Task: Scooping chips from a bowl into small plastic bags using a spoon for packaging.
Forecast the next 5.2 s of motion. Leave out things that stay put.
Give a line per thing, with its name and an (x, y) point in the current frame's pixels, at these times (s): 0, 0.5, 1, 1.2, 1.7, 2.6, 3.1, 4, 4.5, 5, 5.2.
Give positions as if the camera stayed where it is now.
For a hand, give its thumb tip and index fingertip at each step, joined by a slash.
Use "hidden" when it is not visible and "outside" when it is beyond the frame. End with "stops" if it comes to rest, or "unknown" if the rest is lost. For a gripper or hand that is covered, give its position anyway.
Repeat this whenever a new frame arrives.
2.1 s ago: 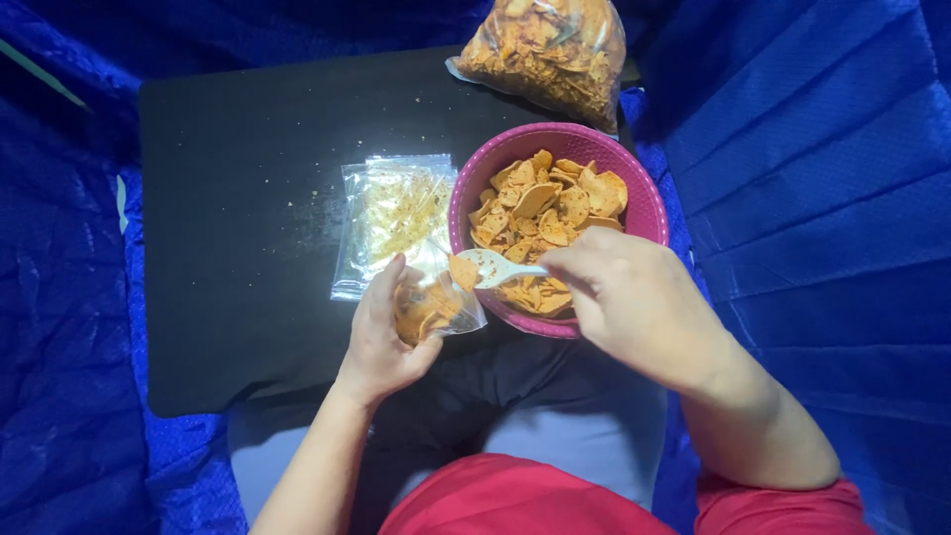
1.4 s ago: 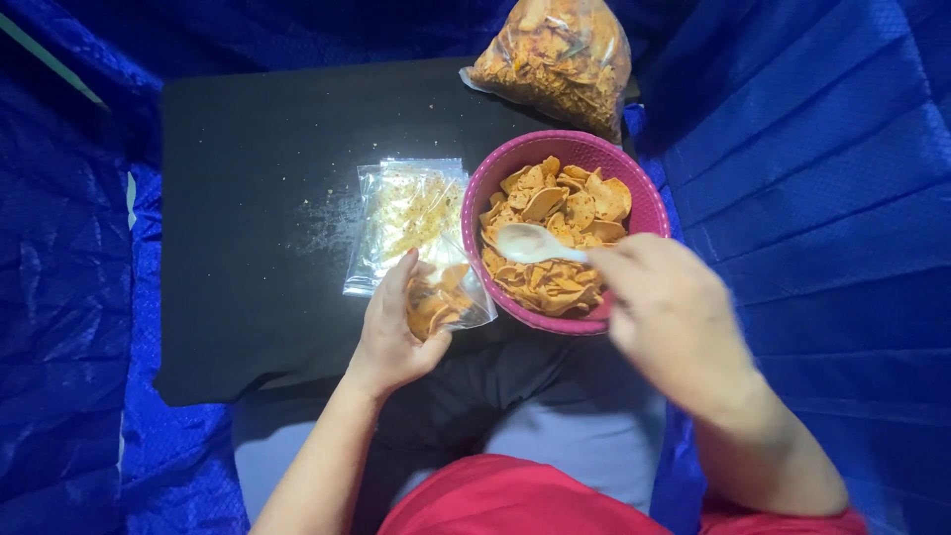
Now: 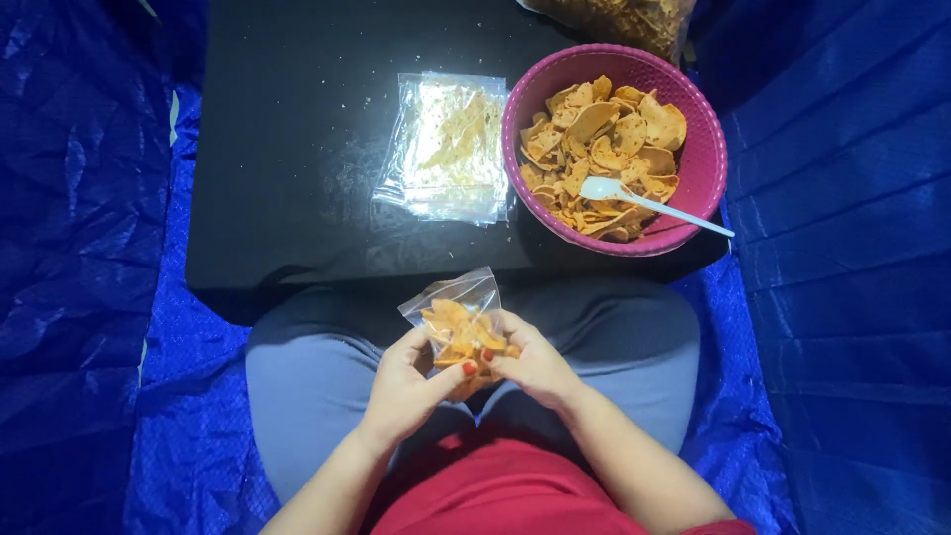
small zip bag filled with chips: (461, 331) (464, 329) (468, 342) (466, 347) (473, 345) (482, 349) stops
left hand: (467, 373)/(463, 337) (463, 345)/(448, 309) (445, 320)/(455, 310) (445, 321)/(456, 314) (455, 328)/(458, 318) (476, 367)/(475, 335) (462, 356)/(473, 338) (468, 343)/(475, 333) (474, 336)/(475, 323) (459, 338)/(467, 323) (456, 337)/(464, 320)
right hand: (484, 361)/(472, 326) (479, 335)/(473, 322) (474, 352)/(468, 335) (485, 327)/(477, 306) (490, 316)/(485, 318) (497, 341)/(491, 335) (497, 350)/(486, 338) (483, 335)/(483, 335) (492, 324)/(486, 328) (498, 327)/(488, 318) (496, 330)/(485, 320)

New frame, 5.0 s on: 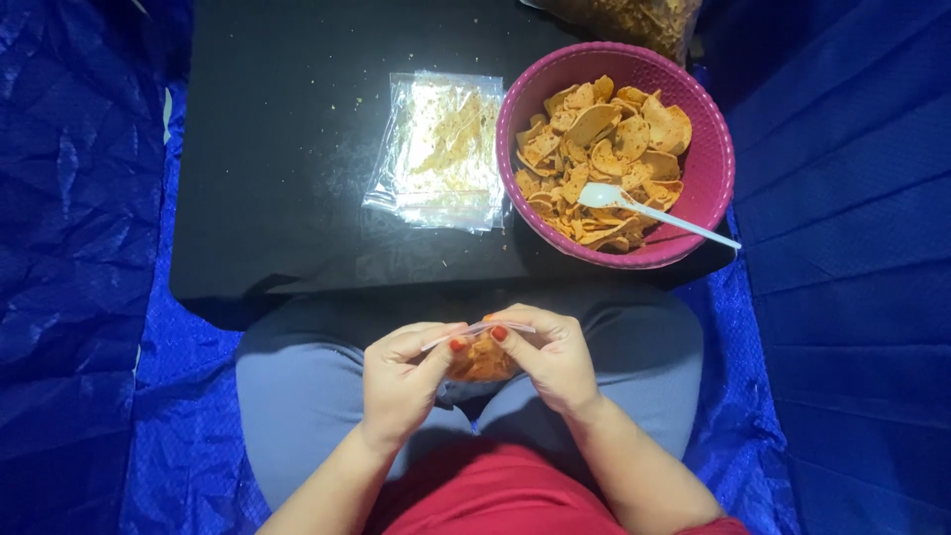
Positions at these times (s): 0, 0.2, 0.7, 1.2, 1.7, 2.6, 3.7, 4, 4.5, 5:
left hand: (455, 348)/(464, 332) (452, 347)/(461, 329) (453, 344)/(462, 332) (457, 355)/(466, 340) (458, 360)/(469, 345) (459, 365)/(468, 348) (471, 359)/(474, 347) (475, 347)/(477, 345) (469, 350)/(469, 343) (467, 342)/(467, 340)
right hand: (495, 337)/(485, 327) (493, 340)/(481, 329) (483, 359)/(478, 335) (491, 349)/(484, 340) (490, 350)/(486, 346) (490, 351)/(485, 346) (490, 351)/(483, 346) (478, 345)/(479, 342) (480, 342)/(477, 338) (475, 345)/(480, 314)

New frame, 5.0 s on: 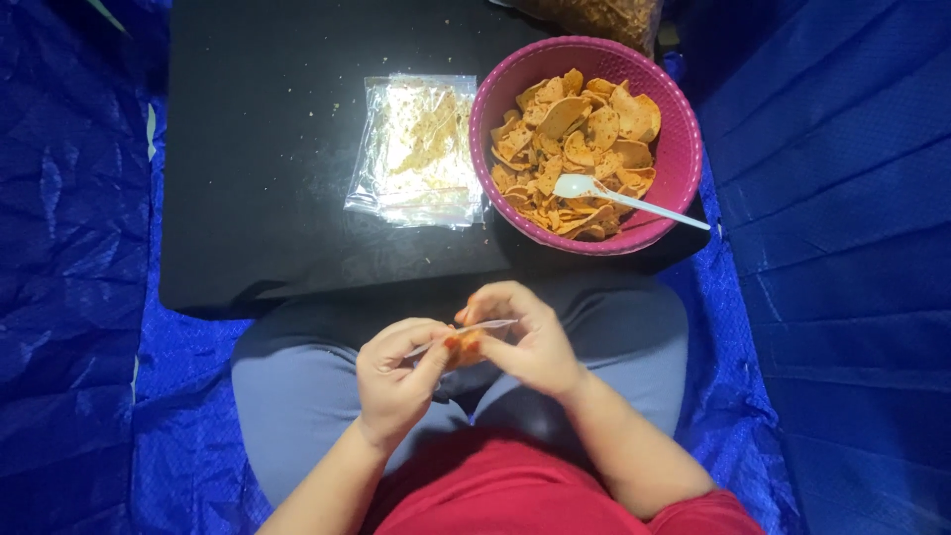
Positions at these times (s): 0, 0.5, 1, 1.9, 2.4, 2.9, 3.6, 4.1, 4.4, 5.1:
small zip bag filled with chips: (464, 346) (453, 337) (461, 345) (485, 351) (476, 351) (459, 348) (445, 339) (443, 354) (431, 344) (438, 342)
left hand: (454, 339)/(454, 336) (421, 315)/(422, 311) (409, 335)/(415, 335) (439, 356)/(439, 358) (417, 346)/(425, 344) (465, 376)/(442, 323) (422, 364)/(426, 312) (451, 357)/(443, 341) (421, 335)/(421, 327) (441, 357)/(433, 329)
right hand: (462, 341)/(465, 310) (469, 362)/(465, 322) (508, 345)/(490, 298) (519, 357)/(518, 273) (509, 357)/(506, 302) (490, 370)/(480, 332) (474, 371)/(475, 346) (451, 360)/(454, 332) (460, 375)/(454, 342) (461, 357)/(464, 334)

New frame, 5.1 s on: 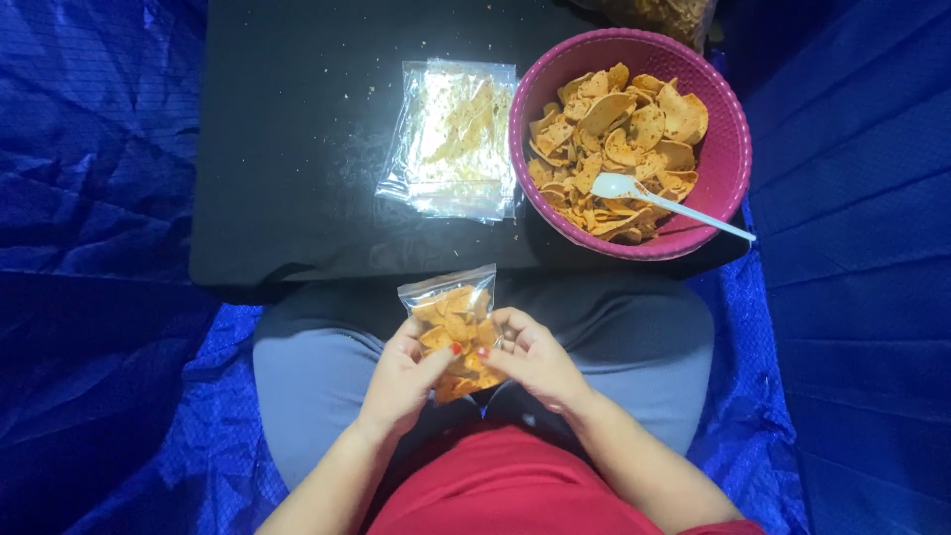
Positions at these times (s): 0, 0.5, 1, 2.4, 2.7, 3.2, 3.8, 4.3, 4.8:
small zip bag filled with chips: (456, 333) (459, 332) (407, 298) (263, 4) outside outside stops
left hand: (458, 348)/(451, 319) (452, 344)/(449, 315) (397, 308)/(402, 269) (260, 10)/outside (270, 5)/outside (409, 130)/(410, 93) (443, 207)/(443, 175) (437, 183)/(443, 179) (451, 189)/(442, 181)
right hand: (478, 350)/(482, 326) (480, 355)/(481, 319) (489, 349)/(473, 331) (471, 312)/(462, 309) (452, 235)/(441, 200) (461, 223)/(449, 188) (473, 202)/(466, 187) (469, 216)/(460, 205) (470, 211)/(467, 211)

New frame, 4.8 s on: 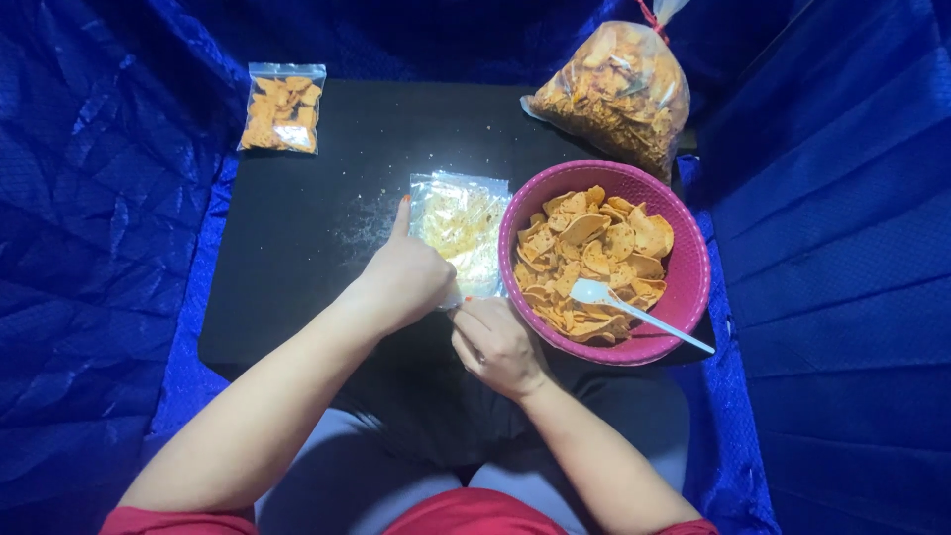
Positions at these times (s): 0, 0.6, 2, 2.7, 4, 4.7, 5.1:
empty clear zip bag: hidden hidden (455, 245) (423, 245) (401, 357) (405, 371) (405, 372)
left hand: (440, 286)/(432, 278) (452, 283)/(443, 278) (443, 269)/(440, 269) (417, 208)/(431, 204) (445, 413)/(451, 397) (446, 440)/(452, 425) (448, 440)/(451, 427)
right hand: (454, 318)/(451, 317) (451, 319)/(459, 327) (456, 315)/(452, 310) (446, 316)/(447, 304) (461, 405)/(457, 384) (470, 419)/(458, 408) (471, 431)/(458, 413)

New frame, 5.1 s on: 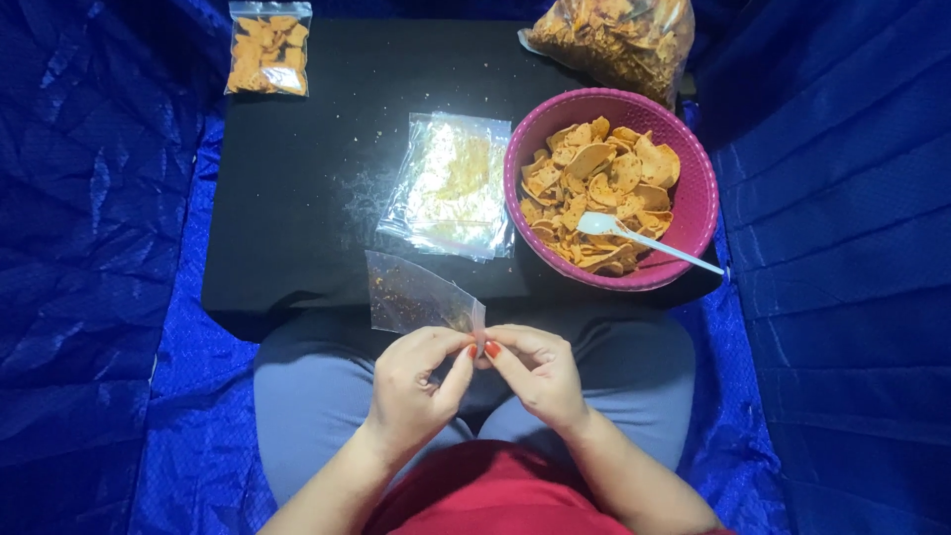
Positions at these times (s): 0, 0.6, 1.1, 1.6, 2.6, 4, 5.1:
empty clear zip bag: (422, 297) (426, 300) (441, 296) (442, 296) (449, 296) (467, 298) (452, 273)
left hand: (469, 357)/(472, 344) (472, 360)/(475, 345) (480, 368)/(477, 343) (478, 368)/(474, 345) (481, 365)/(478, 343) (483, 374)/(467, 308) (467, 330)/(464, 232)
right hand: (489, 355)/(476, 339) (491, 360)/(477, 344) (494, 362)/(479, 344) (494, 360)/(479, 342) (497, 363)/(487, 342) (495, 336)/(488, 332) (504, 297)/(473, 277)

